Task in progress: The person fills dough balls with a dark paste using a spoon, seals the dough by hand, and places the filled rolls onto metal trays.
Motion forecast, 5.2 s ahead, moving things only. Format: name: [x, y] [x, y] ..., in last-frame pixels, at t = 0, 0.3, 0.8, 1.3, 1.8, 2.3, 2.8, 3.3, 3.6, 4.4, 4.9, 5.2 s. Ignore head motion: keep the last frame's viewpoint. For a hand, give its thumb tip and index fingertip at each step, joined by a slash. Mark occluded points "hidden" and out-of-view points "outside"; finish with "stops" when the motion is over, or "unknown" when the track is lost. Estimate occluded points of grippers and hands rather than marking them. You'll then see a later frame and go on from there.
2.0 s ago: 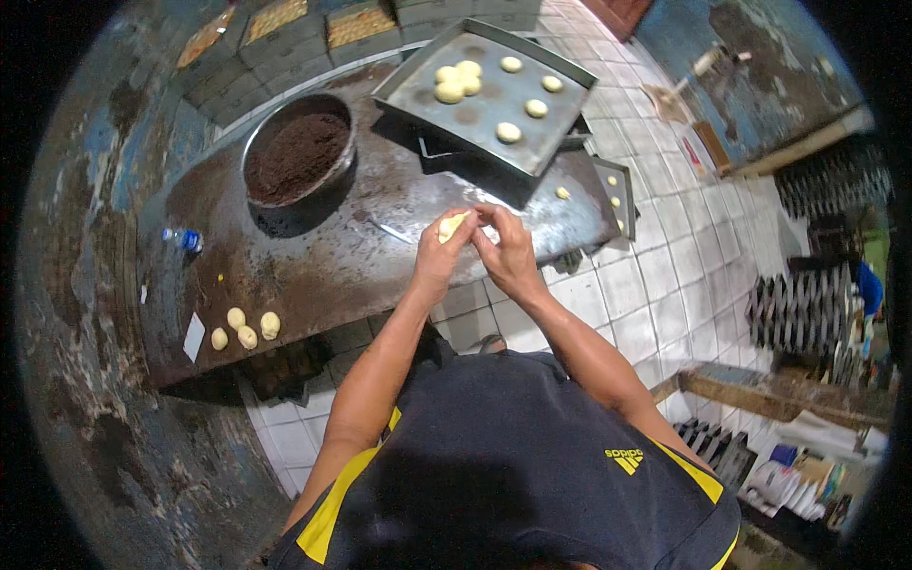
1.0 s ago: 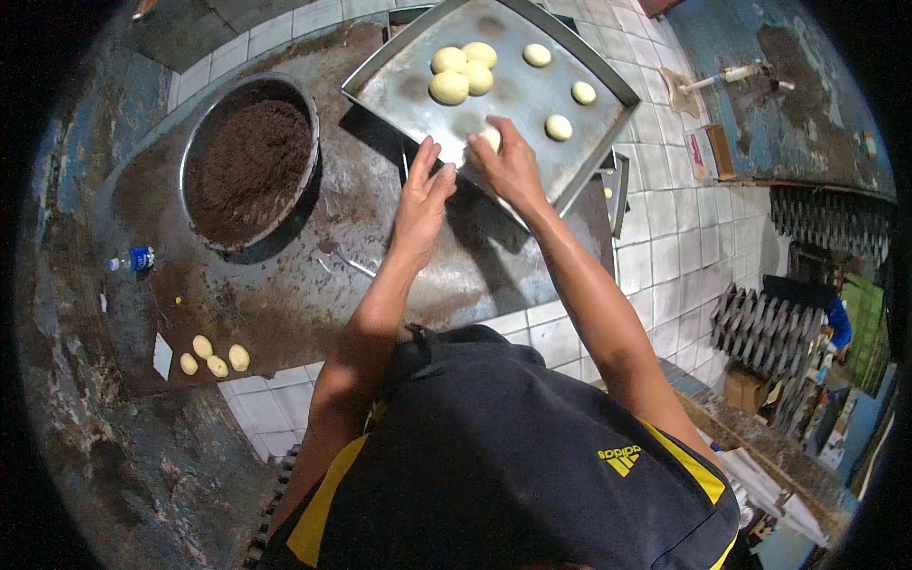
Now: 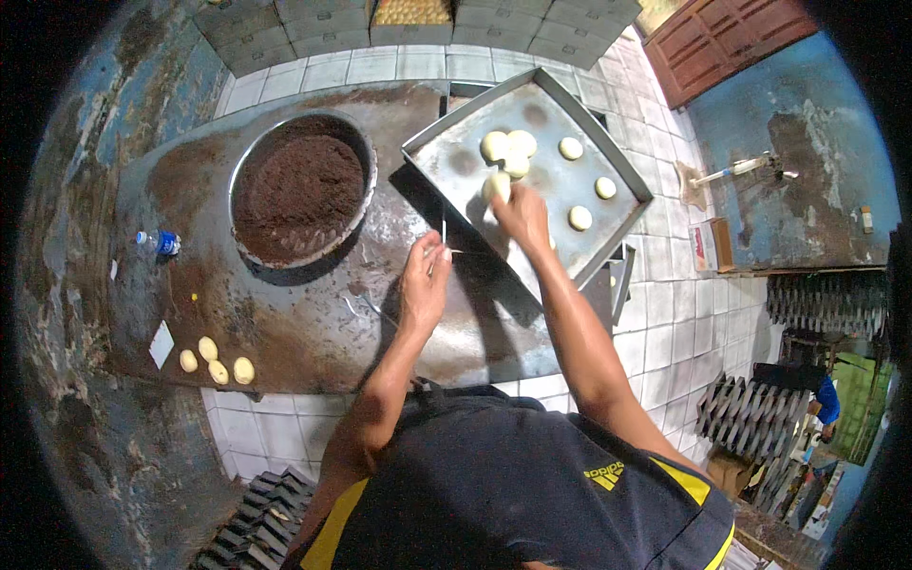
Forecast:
metal spoon: [383, 312] [383, 312] [383, 312] [347, 295] [293, 240] [285, 250] [300, 287] [329, 303] stops
pale dough ball: [497, 188] [531, 315] [453, 374] [282, 349] [217, 288] [225, 287] [275, 272] [368, 345] [460, 383] [483, 371] [508, 372] [514, 324]
left hand: [445, 251]/[434, 231] [516, 286]/[523, 300] [426, 360]/[424, 342] [307, 363]/[296, 331] [240, 293]/[227, 273] [247, 289]/[232, 272] [286, 278]/[269, 263] [405, 343]/[391, 322] [479, 373]/[483, 348] [489, 350]/[494, 352] [525, 362]/[529, 342] [515, 303]/[521, 279]
right hand: [490, 194]/[504, 203] [531, 325]/[537, 312] [455, 370]/[458, 350] [358, 308]/[368, 306] [301, 234]/[308, 240] [290, 243]/[292, 254] [333, 323]/[315, 306] [404, 360]/[384, 330] [480, 384]/[491, 365] [570, 322]/[578, 312] [558, 369]/[583, 346] [521, 306]/[503, 306]

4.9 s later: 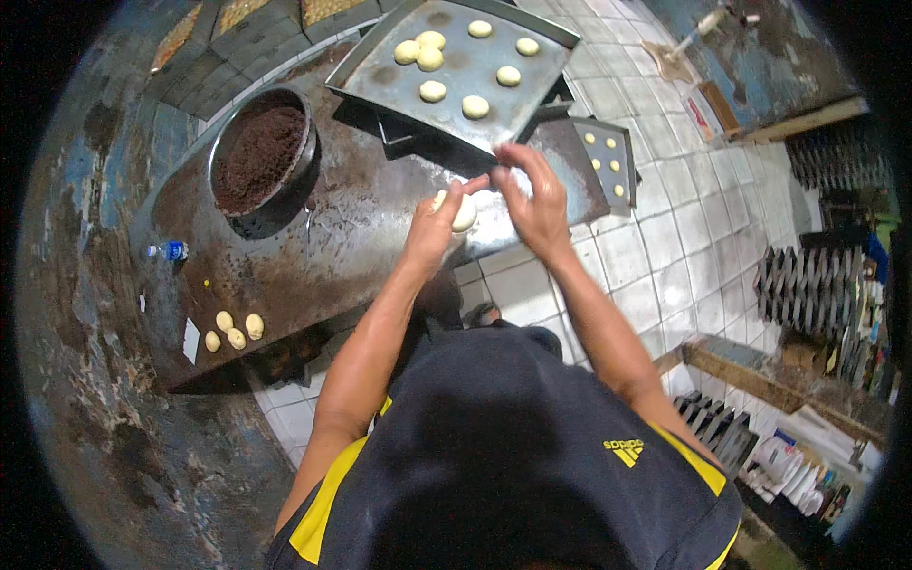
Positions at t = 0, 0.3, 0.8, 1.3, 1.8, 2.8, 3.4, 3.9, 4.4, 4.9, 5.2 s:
metal bowl of dark paste: [262, 154] [262, 154] [262, 154] [262, 154] [262, 154] [289, 163] [266, 170] stops
pale dough ball: [457, 211] [441, 161] [454, 102] [463, 64] stops
pale dough ball: [430, 41] [430, 41] [430, 41] [430, 41] [430, 41] [430, 41] [430, 41] [430, 41] [466, 10] [488, 120] [422, 184]
left hand: [467, 192]/[478, 183] [429, 135]/[443, 126] [369, 162]/[364, 151] [405, 149]/[387, 144] [382, 158]/[378, 142] [303, 188]/[305, 185] [253, 256]/[240, 258] [340, 167]/[331, 152] [417, 104]/[409, 99] [475, 112]/[485, 123] [403, 203]/[402, 202]
right hand: [491, 176]/[508, 144] [443, 141]/[432, 153] [451, 66]/[455, 52] [584, 48]/[599, 48] [567, 112]/[567, 107] [268, 74]/[287, 86] [336, 142]/[344, 153] [484, 49]/[495, 57] [468, 21]/[473, 13] [497, 138]/[489, 125] [429, 173]/[425, 161]

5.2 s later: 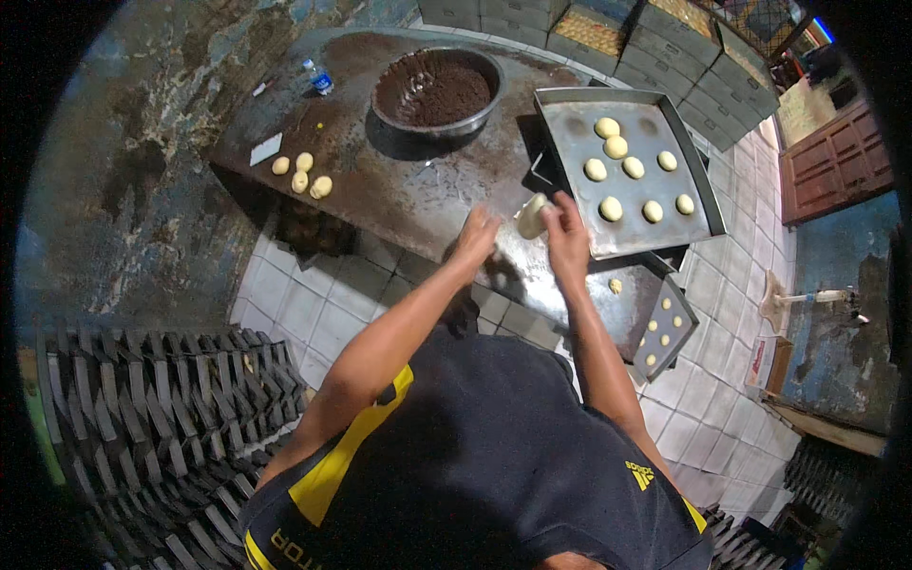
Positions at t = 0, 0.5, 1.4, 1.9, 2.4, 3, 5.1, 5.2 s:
metal spoon: [425, 167] [428, 173] [403, 114] [397, 113] [431, 131] [401, 112] [408, 181] [408, 181]
pale dough ball: [530, 215] [358, 190] [309, 171] [307, 172] [335, 143] [359, 125] [537, 249] [543, 251]
left hand: [504, 216]/[504, 215] [374, 201]/[364, 173] [321, 171]/[313, 161] [320, 174]/[312, 163] [349, 147]/[341, 133] [371, 128]/[361, 114] [552, 227]/[571, 236] [552, 218]/[573, 231]
right hand: [543, 213]/[547, 203] [428, 171]/[442, 180] [417, 108]/[420, 117] [412, 105]/[413, 114] [445, 127]/[448, 129] [406, 104]/[403, 111] [533, 263]/[575, 249] [535, 256]/[575, 244]

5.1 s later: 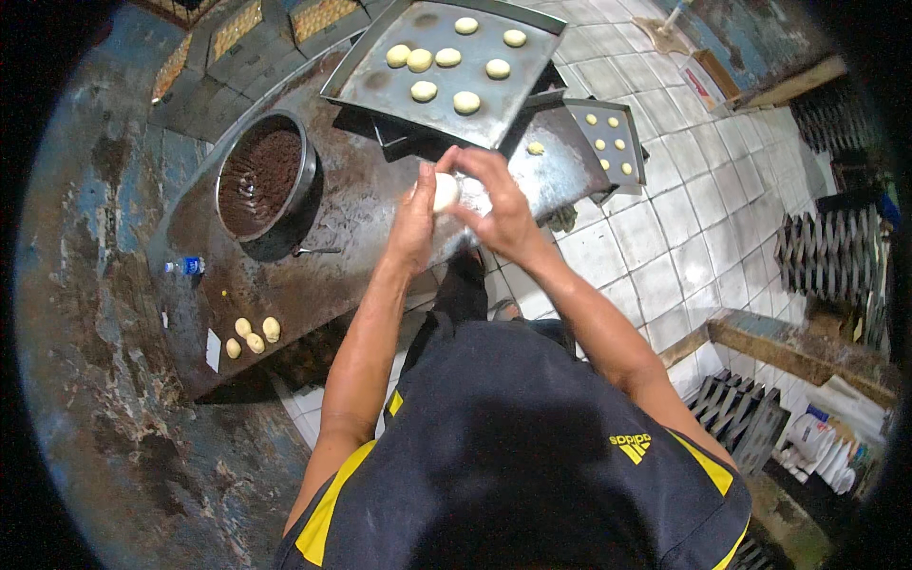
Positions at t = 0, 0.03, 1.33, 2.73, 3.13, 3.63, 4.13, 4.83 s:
metal spoon: [316, 251] [316, 251] [316, 251] [316, 251] [316, 251] [316, 251] [316, 251] [298, 249]
pale dough ball: [442, 191] [446, 188] [424, 19] stops
pale dough ball: [419, 60] [419, 60] [445, 76] [533, 198] [539, 158] [536, 167] [385, 271] [262, 294]
small dough scrap: [536, 148] [536, 148] [536, 148] [536, 148] [578, 211] [556, 181] [534, 153] [534, 153]
left hand: [427, 164]/[453, 153] [421, 159]/[451, 148] [361, 137]/[353, 126] [544, 198]/[533, 179] [553, 160]/[542, 149] [512, 141]/[520, 144] [393, 266]/[388, 258] [258, 287]/[236, 278]
right hand: [446, 204]/[461, 159] [442, 198]/[458, 156] [431, 50]/[439, 49] [555, 149]/[553, 130] [586, 213]/[585, 193] [538, 162]/[547, 136] [371, 269]/[361, 258] [312, 246]/[315, 243]

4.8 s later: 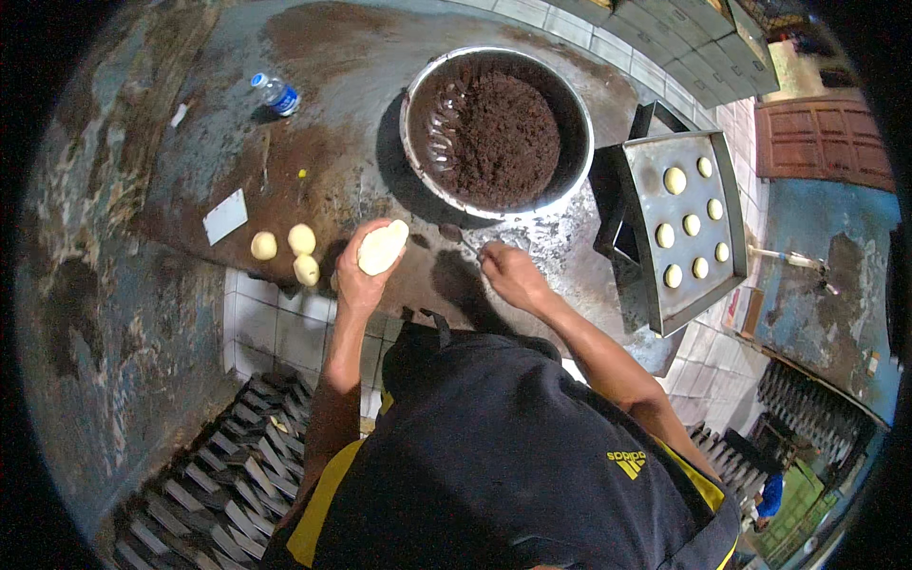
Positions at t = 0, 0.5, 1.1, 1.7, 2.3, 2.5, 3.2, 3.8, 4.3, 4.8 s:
metal spoon: [463, 239] [476, 194] [444, 195] [459, 260] [499, 264] stops
pale dough ball: [382, 247] [382, 197] [422, 162] [360, 195] [505, 258] [582, 319] [644, 421] [670, 371] [655, 179] [654, 181]
left hand: [399, 251]/[379, 214] [400, 203]/[385, 177] [426, 168]/[416, 145] [385, 212]/[362, 175] [531, 279]/[524, 240] [601, 328]/[603, 312] [656, 417]/[668, 382] [675, 360]/[674, 331] [619, 239]/[615, 215] [611, 232]/[614, 216]
right hand: [489, 261]/[487, 253] [486, 195]/[487, 203] [465, 208]/[460, 199] [472, 271]/[479, 267] [547, 282]/[573, 238] [593, 329]/[617, 309] [673, 415]/[700, 387] [664, 371]/[661, 351] [645, 176]/[663, 164] [664, 155]/[651, 148]

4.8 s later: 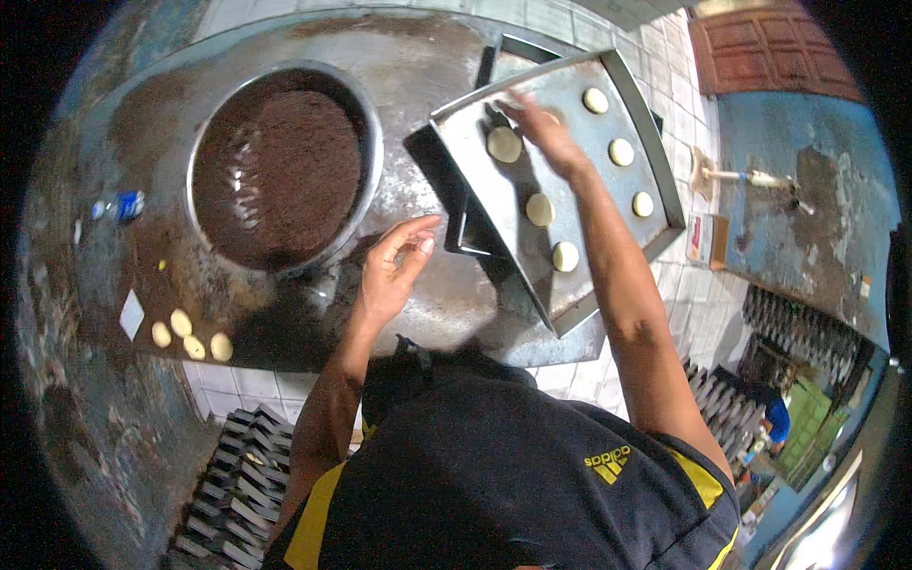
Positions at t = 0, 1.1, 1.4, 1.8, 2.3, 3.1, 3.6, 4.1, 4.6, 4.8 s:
metal spoon: [330, 305] [330, 305] [330, 305] [316, 278] [328, 278] [350, 280] [369, 286] stops
pale dough ball: hidden [516, 371] [398, 376] [261, 368] [224, 302] [273, 258] [422, 358] [466, 412] [500, 304] [558, 148]
left hand: [427, 245]/[432, 220] [479, 368]/[469, 337] [413, 386]/[410, 365] [282, 375]/[261, 351] [239, 306]/[215, 281] [286, 280]/[264, 251] [449, 390]/[446, 365] [495, 426]/[501, 396] [510, 296]/[522, 272] [484, 259]/[470, 216]
right hand: [518, 105]/[509, 98] [527, 391]/[529, 373] [397, 363]/[395, 352] [330, 297]/[331, 285] [300, 232]/[308, 230] [343, 315]/[343, 292] [455, 400]/[474, 381] [496, 447]/[501, 436] [523, 297]/[496, 301] [550, 149]/[558, 145]

